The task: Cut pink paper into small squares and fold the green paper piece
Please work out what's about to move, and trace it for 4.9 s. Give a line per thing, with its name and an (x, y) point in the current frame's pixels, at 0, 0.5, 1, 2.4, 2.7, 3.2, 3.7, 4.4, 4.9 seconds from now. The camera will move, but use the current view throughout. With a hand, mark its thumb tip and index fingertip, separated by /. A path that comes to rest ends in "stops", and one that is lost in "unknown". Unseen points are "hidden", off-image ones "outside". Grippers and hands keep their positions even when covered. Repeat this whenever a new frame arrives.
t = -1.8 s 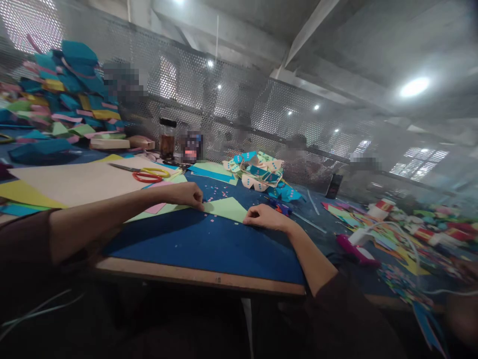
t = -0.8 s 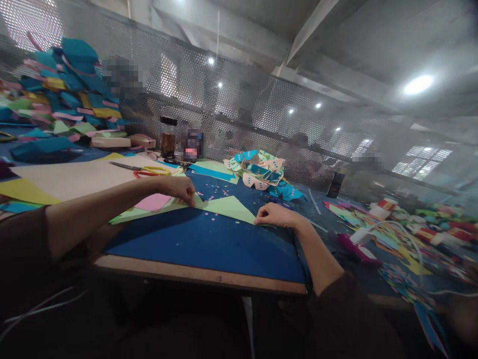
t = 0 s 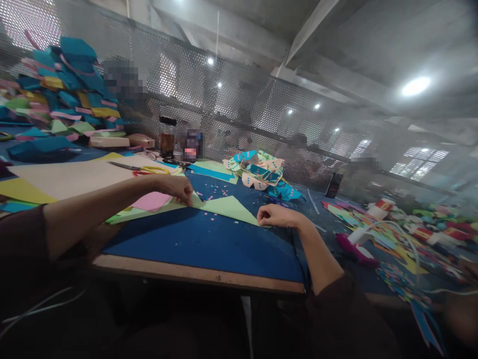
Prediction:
left hand: (191, 206)/(181, 203) (191, 206)/(182, 203) (208, 209)/(204, 209) (211, 209)/(215, 211) (210, 208)/(219, 216) (210, 211)/(224, 215) stops
right hand: (262, 225)/(260, 224) (243, 219)/(244, 220) (236, 218)/(240, 220) (238, 218)/(241, 219) (240, 218)/(242, 218) (241, 218)/(241, 219) (243, 220)/(243, 220) (249, 222)/(249, 221) (256, 223)/(253, 222)

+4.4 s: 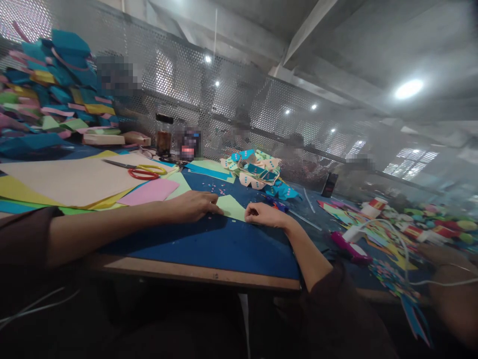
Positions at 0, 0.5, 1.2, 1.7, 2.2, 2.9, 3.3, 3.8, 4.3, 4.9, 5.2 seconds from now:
left hand: (208, 210)/(223, 215) (208, 210)/(223, 215) (212, 211)/(217, 214) (214, 210)/(210, 214) (214, 211)/(210, 215) (205, 210)/(210, 213) (200, 208)/(206, 212) (196, 205)/(200, 209) (196, 204)/(199, 207) stops
right hand: (247, 220)/(246, 220) (253, 221)/(251, 221) (240, 218)/(239, 220) (236, 218)/(237, 218) (234, 218)/(237, 218) (235, 217)/(236, 218) (239, 218)/(239, 219) (242, 218)/(243, 219) (246, 219)/(247, 221) (250, 219)/(251, 221) (250, 219)/(252, 221)

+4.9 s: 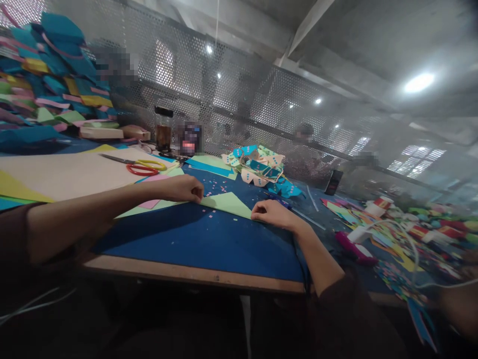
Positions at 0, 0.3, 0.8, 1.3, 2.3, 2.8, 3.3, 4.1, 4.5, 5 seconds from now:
left hand: (198, 201)/(199, 203) (198, 201)/(197, 202) (199, 201)/(196, 202) (197, 201)/(195, 200) (190, 197)/(197, 202) (199, 202)/(205, 205) (215, 203)/(206, 204) (218, 205)/(208, 206) (219, 205)/(207, 206) (220, 204)/(213, 207)
right hand: (252, 218)/(253, 219) (252, 217)/(254, 219) (252, 217)/(255, 219) (252, 217)/(255, 219) (255, 216)/(253, 218) (249, 215)/(250, 217) (239, 212)/(243, 216) (233, 211)/(238, 214) (232, 210)/(240, 214) (230, 210)/(232, 212)

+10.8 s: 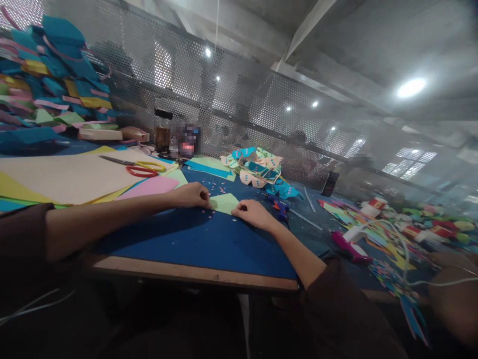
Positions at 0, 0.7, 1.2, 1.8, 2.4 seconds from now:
left hand: (211, 207)/(206, 207) (207, 206)/(201, 207) (201, 205)/(197, 206) (195, 204)/(190, 203) (185, 200)/(181, 203)
right hand: (232, 213)/(236, 216) (238, 215)/(243, 218) (243, 217)/(249, 220) (251, 219)/(253, 220) (256, 222)/(254, 222)

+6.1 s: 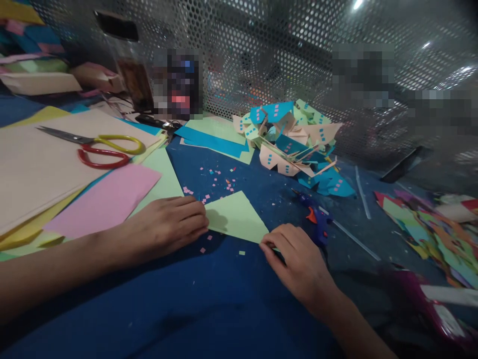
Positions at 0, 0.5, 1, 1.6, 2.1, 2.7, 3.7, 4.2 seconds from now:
left hand: (207, 228)/(208, 231) (207, 224)/(204, 230) (207, 223)/(203, 229) (208, 221)/(199, 227) (207, 221)/(199, 228) (204, 217)/(201, 224) (202, 219)/(206, 225) (199, 225)/(208, 232)
right hand: (266, 245)/(263, 247) (246, 238)/(247, 242) (245, 239)/(249, 244) (247, 237)/(252, 245) (247, 237)/(254, 246) (249, 236)/(256, 245) (253, 237)/(257, 244) (256, 238)/(258, 244)

